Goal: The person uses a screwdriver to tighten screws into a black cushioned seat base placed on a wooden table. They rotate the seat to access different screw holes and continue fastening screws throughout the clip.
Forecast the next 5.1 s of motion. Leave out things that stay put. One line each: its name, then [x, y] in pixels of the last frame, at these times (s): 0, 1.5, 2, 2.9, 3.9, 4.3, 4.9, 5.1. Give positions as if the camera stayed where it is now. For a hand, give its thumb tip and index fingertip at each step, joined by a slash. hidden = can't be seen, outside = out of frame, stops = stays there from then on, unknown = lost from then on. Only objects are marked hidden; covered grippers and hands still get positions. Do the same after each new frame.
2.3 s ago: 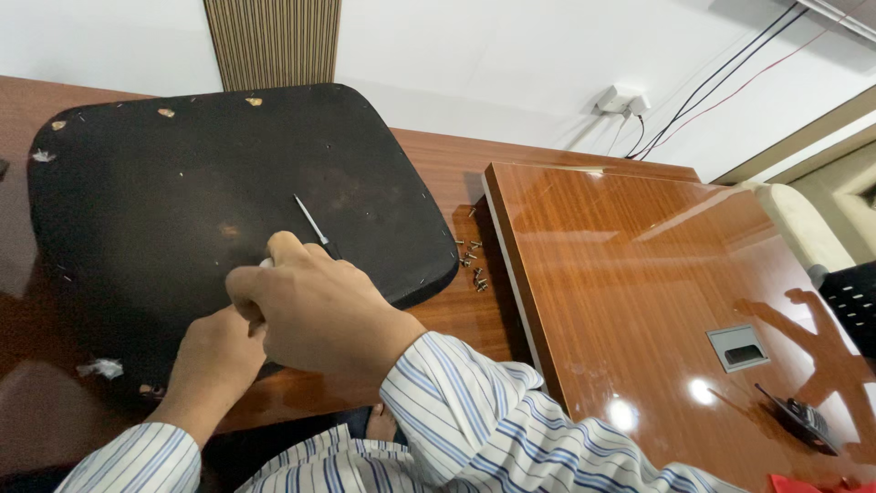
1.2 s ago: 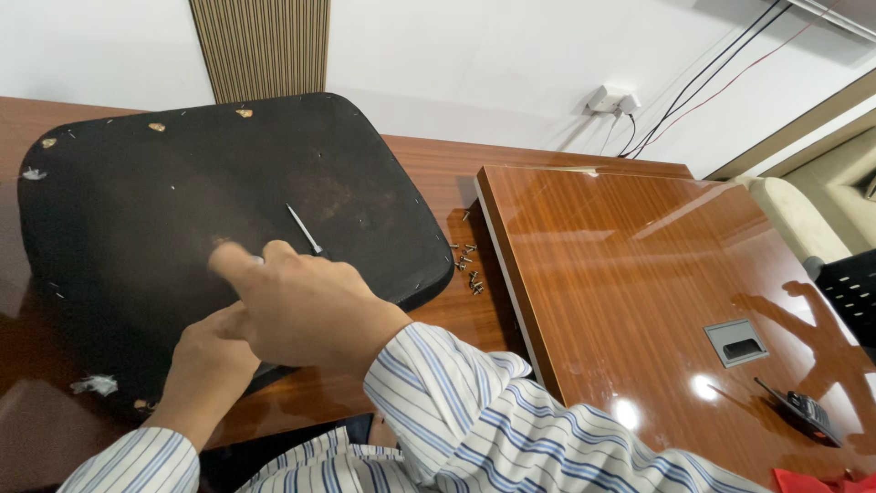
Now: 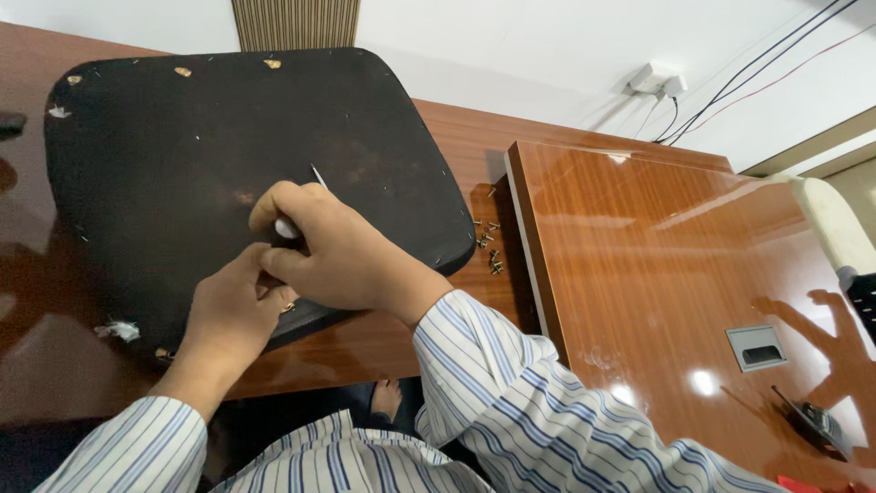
red and black screwdriver: [285, 244] [285, 228] [280, 232] [278, 231] hidden hidden hidden [274, 228]
left hand: [301, 282]/[290, 267] [296, 272]/[281, 256] [301, 273]/[287, 256] [302, 271]/[291, 265] [299, 263]/[296, 263] [285, 276]/[276, 301] [291, 272]/[275, 288] [299, 275]/[292, 268]
right hand: [271, 257]/[267, 236] [286, 234]/[279, 202] [266, 233]/[252, 202] [261, 247]/[287, 221] [254, 270]/[279, 243] [265, 292]/[247, 278] [252, 265]/[257, 260] [261, 246]/[294, 234]

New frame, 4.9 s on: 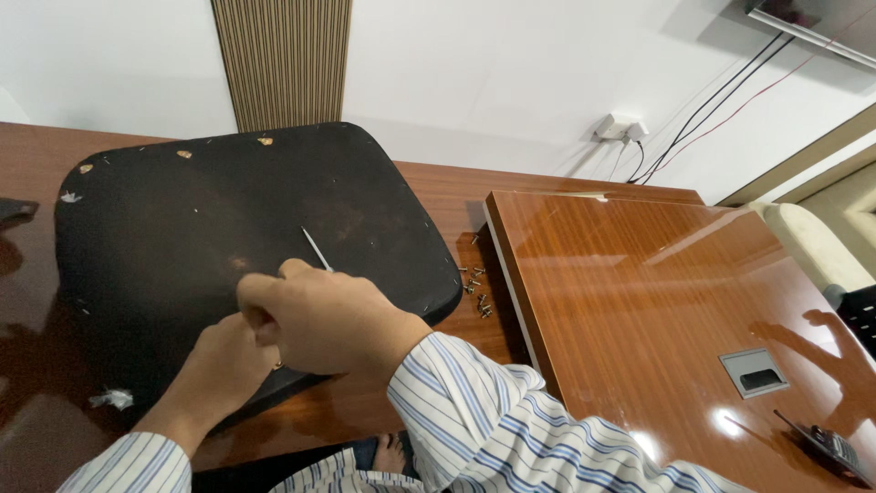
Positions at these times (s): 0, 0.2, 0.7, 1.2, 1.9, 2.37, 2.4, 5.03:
red and black screwdriver: hidden [271, 293] [273, 326] [274, 325] [276, 324] [273, 296] [274, 296] [296, 311]
left hand: [289, 332]/[274, 349] [296, 335]/[289, 328] [300, 334]/[287, 350] [293, 328]/[292, 347] [309, 325]/[300, 338] [284, 325]/[289, 347] [281, 325]/[292, 339] unknown
right hand: [251, 330]/[256, 325] [259, 311]/[290, 297] [264, 306]/[303, 305] [246, 323]/[268, 306] [273, 299]/[317, 299] [248, 325]/[250, 317] [237, 319]/[244, 306] [283, 332]/[284, 282]

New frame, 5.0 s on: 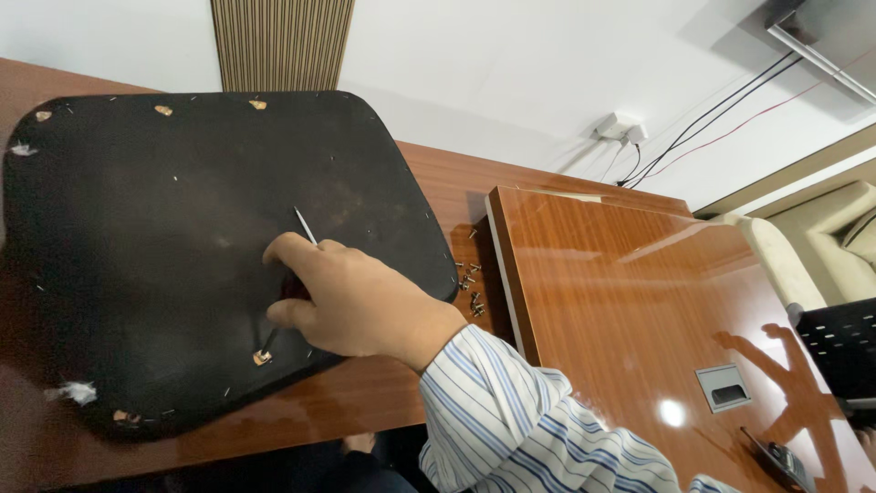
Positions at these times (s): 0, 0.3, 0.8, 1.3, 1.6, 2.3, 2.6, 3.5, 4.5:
red and black screwdriver: [287, 294] [280, 289] [226, 299] [243, 308] [244, 309] hidden hidden [269, 301] hidden
right hand: [273, 316]/[276, 261] [258, 300]/[274, 283] [201, 320]/[192, 283] [228, 328]/[221, 310] [225, 285]/[262, 275] [224, 280]/[268, 275] [236, 342]/[215, 296] [276, 314]/[258, 290] [189, 319]/[244, 321]

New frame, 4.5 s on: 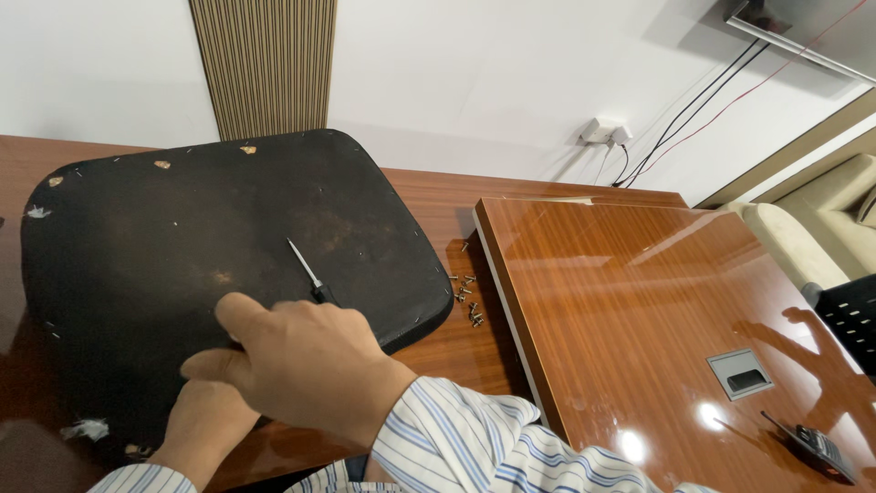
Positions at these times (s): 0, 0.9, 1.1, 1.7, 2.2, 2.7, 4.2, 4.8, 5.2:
right hand: [200, 368]/[251, 364] [241, 383]/[218, 361] [206, 375]/[251, 345] [194, 377]/[209, 335] [243, 372]/[241, 328] [261, 378]/[239, 359] [250, 382]/[246, 350] [238, 371]/[208, 336] [251, 391]/[216, 369]

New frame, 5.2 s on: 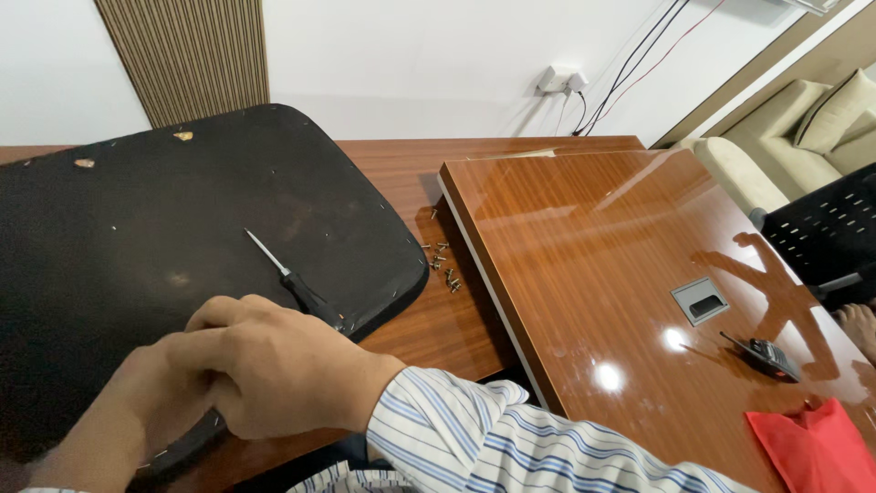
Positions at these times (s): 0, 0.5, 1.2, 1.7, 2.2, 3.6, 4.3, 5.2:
red and black screwdriver: hidden hidden [209, 317] [217, 330] hidden hidden [370, 272] [343, 285]
left hand: [239, 363]/[225, 380] [222, 347]/[210, 370] [239, 353]/[223, 353] [221, 371]/[212, 339] [243, 353]/[237, 355] [240, 375]/[228, 372] [242, 380]/[233, 364] [250, 355]/[245, 346]
right hand: [204, 385]/[160, 366] [205, 361]/[168, 335] [210, 334]/[238, 308] [218, 350]/[209, 339] [203, 354]/[198, 335] [208, 398]/[171, 401] [401, 273]/[402, 273] [380, 309]/[378, 310]

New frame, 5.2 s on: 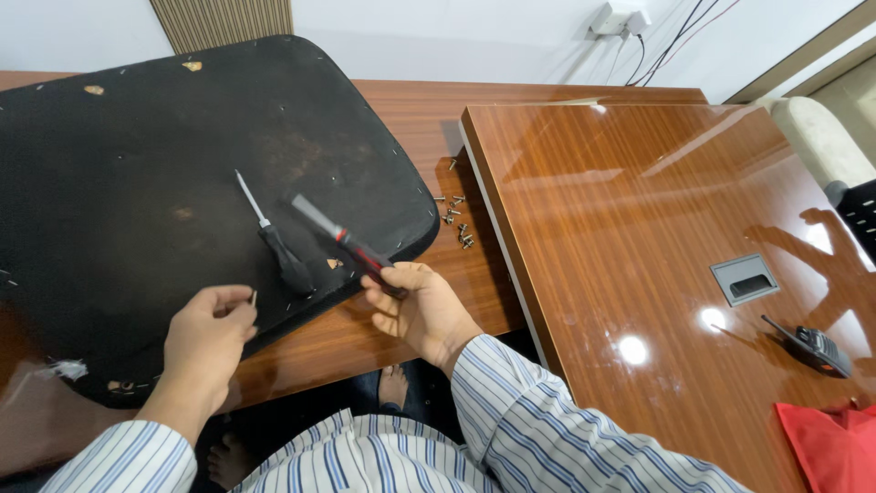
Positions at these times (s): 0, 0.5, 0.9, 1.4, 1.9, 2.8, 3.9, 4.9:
red and black screwdriver: [350, 244] [404, 263] [471, 282] [466, 278] [404, 255] [365, 231] [265, 278] [310, 278]
black-handled screwdriver: [268, 230] [268, 230] [268, 230] [268, 230] [268, 230] [268, 230] outside outside
small metal screw: [255, 297] [371, 298] [430, 297] [433, 243] stops
left hand: [255, 306]/[253, 295] [375, 309]/[373, 295] [397, 319]/[389, 307] [366, 342]/[358, 332] [267, 351]/[264, 344] [120, 398]/[86, 392] [53, 362]/[59, 371] [90, 327]/[3, 344]
right hand: [388, 272]/[386, 273] [380, 293]/[385, 290] [441, 287]/[435, 288] [438, 286]/[433, 285] [379, 289]/[387, 286] [336, 268]/[351, 268] [243, 330]/[258, 322] [285, 321]/[300, 318]

